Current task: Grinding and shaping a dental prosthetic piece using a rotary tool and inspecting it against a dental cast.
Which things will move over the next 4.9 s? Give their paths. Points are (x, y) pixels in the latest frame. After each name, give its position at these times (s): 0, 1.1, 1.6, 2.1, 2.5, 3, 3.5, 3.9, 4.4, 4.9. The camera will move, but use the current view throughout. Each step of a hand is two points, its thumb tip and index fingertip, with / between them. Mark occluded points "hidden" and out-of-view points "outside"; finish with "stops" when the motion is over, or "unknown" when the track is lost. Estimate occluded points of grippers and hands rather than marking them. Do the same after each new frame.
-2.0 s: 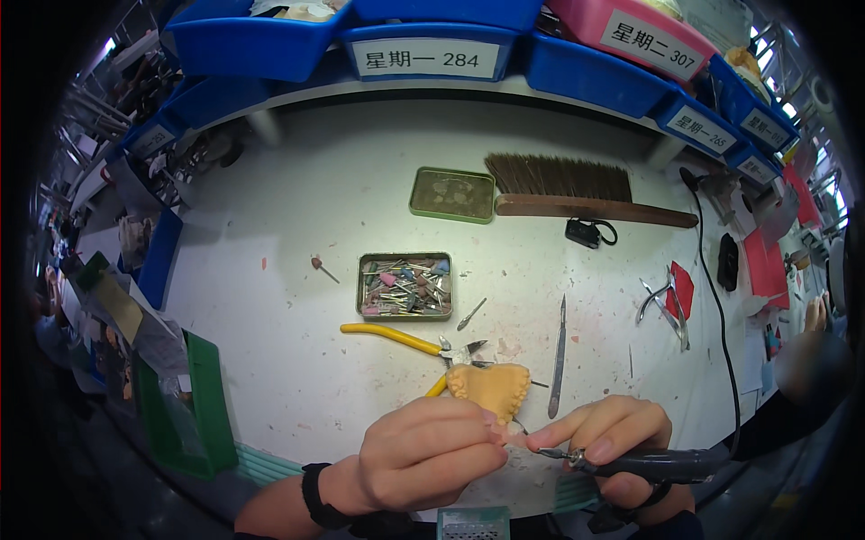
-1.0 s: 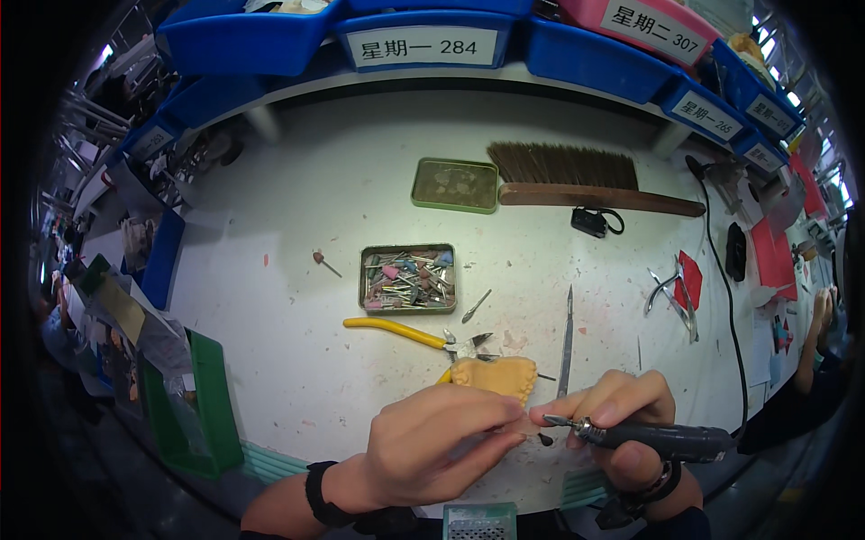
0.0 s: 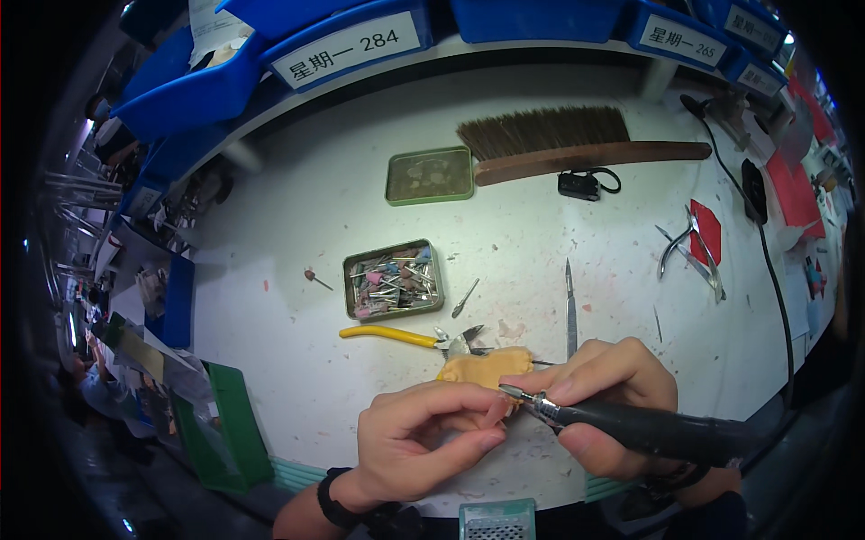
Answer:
dark gray rotary handpiece: (641, 428) (644, 407) (644, 418) (648, 406) (643, 410) (644, 421) (629, 451) (624, 459) (623, 469) (624, 471)
small pink dental prosthetic piece: (508, 408) (503, 411) (504, 415) (506, 415) (505, 416) (506, 422) (513, 425) (507, 432) (506, 437) (507, 439)
left hand: (490, 436)/(494, 398) (492, 437)/(493, 402) (493, 438)/(496, 408) (493, 439)/(497, 409) (493, 437)/(496, 407) (497, 436)/(499, 403) (493, 453)/(501, 411) (485, 461)/(504, 419) (479, 466)/(508, 428) unknown
right hand: (560, 440)/(568, 387) (583, 436)/(570, 383) (565, 445)/(567, 393) (583, 438)/(575, 387) (578, 441)/(564, 390) (569, 449)/(561, 398) (547, 463)/(555, 428) (549, 469)/(554, 438) (551, 475)/(557, 446) (552, 484)/(569, 441)

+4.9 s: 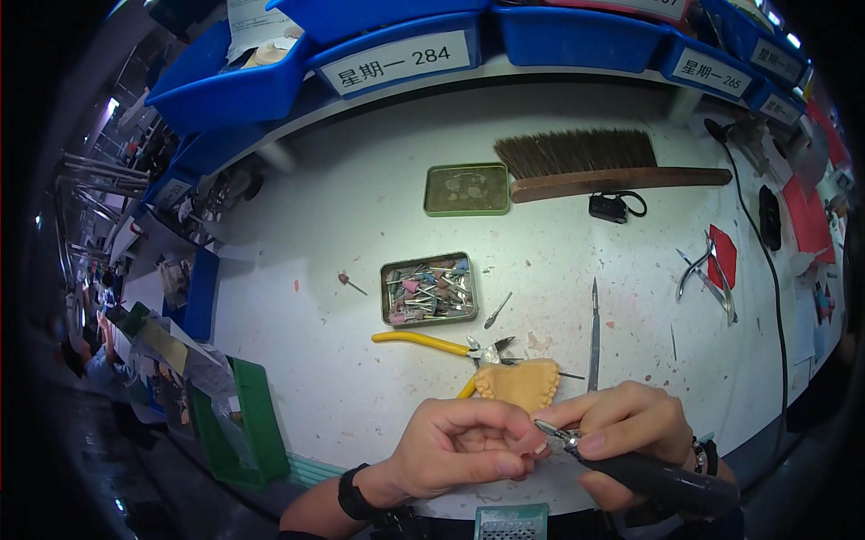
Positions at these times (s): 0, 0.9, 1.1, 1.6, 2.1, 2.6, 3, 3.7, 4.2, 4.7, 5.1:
dark gray rotary handpiece: (641, 474) (641, 478) (639, 480) (636, 484) (632, 487) (628, 492) (626, 495) (630, 489) (645, 429) (644, 421) (632, 424)
small pink dental prosthetic piece: (534, 444) (535, 448) (530, 448) (530, 447) (528, 444) (527, 442) (527, 443) (527, 444) (535, 427) (542, 422) (529, 416)
right hand: (576, 485)/(594, 445) (570, 493)/(587, 457) (572, 494)/(588, 457) (568, 487)/(583, 460) (568, 486)/(578, 463) (562, 491)/(579, 469) (562, 489)/(580, 471) (567, 497)/(583, 468) (569, 445)/(596, 402) (562, 424)/(578, 383) (559, 431)/(569, 394)

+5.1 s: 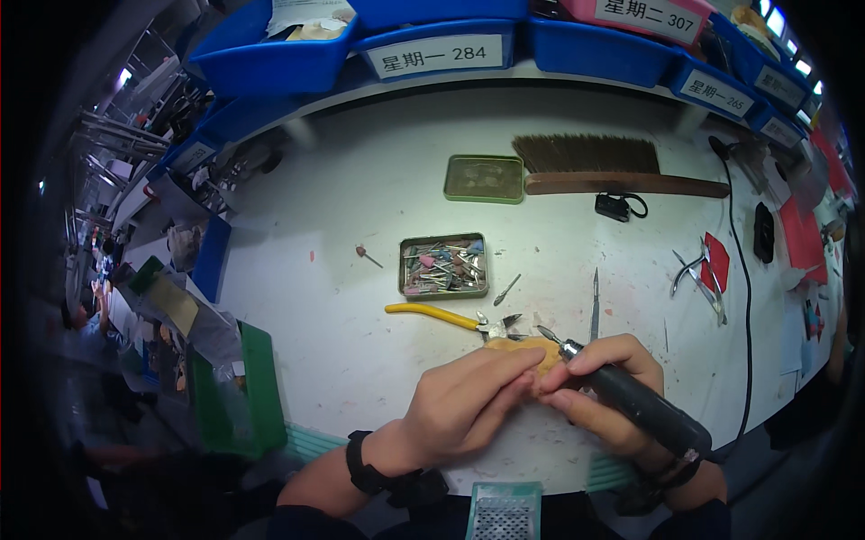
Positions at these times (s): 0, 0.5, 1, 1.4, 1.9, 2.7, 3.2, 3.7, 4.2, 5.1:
dark gray rotary handpiece: (630, 396) (617, 452) (598, 468) (596, 469) (592, 470) (595, 468) (600, 467) (601, 469) (595, 471) (601, 440)
small pink dental prosthetic piece: (535, 385) (530, 387) (532, 398) (532, 400) (531, 403) (536, 406) (538, 411) (536, 411) (535, 413) (522, 392)
left hand: (523, 380)/(534, 356) (514, 386)/(524, 369) (515, 403)/(522, 382) (514, 405)/(527, 382) (515, 405)/(528, 383) (515, 406)/(527, 391) (513, 409)/(525, 395) (514, 407)/(526, 393) (514, 409)/(523, 395) (507, 402)/(501, 377)
right hand: (563, 400)/(573, 364) (565, 459)/(570, 418) (543, 458)/(562, 431) (543, 456)/(559, 432) (542, 466)/(560, 434) (543, 471)/(558, 437) (545, 472)/(560, 438) (542, 470)/(558, 439) (542, 480)/(560, 442) (546, 457)/(560, 417)

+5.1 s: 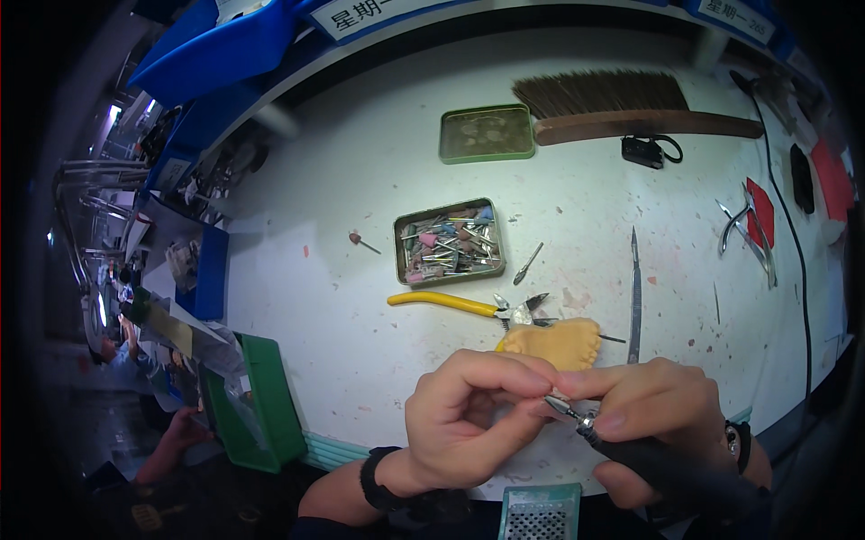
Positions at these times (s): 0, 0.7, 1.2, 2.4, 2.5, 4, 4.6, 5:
dark gray rotary handpiece: (649, 459) (669, 441) (665, 442) (650, 474) (648, 475) (697, 352) (696, 396) (689, 401)
small pink dental prosthetic piece: (553, 397) (546, 395) (547, 396) (559, 406) (559, 406) (616, 365) (608, 380) (597, 388)
left hand: (535, 408)/(525, 381) (529, 400)/(526, 376) (533, 406)/(524, 383) (538, 414)/(538, 385) (537, 415)/(539, 386) (605, 385)/(592, 361) (586, 393)/(592, 371) (582, 407)/(589, 362)
right hand: (581, 480)/(599, 434) (602, 467)/(615, 410) (597, 469)/(610, 409) (580, 486)/(597, 447) (580, 486)/(596, 447) (644, 352)/(666, 332) (631, 374)/(658, 340) (619, 386)/(636, 350)

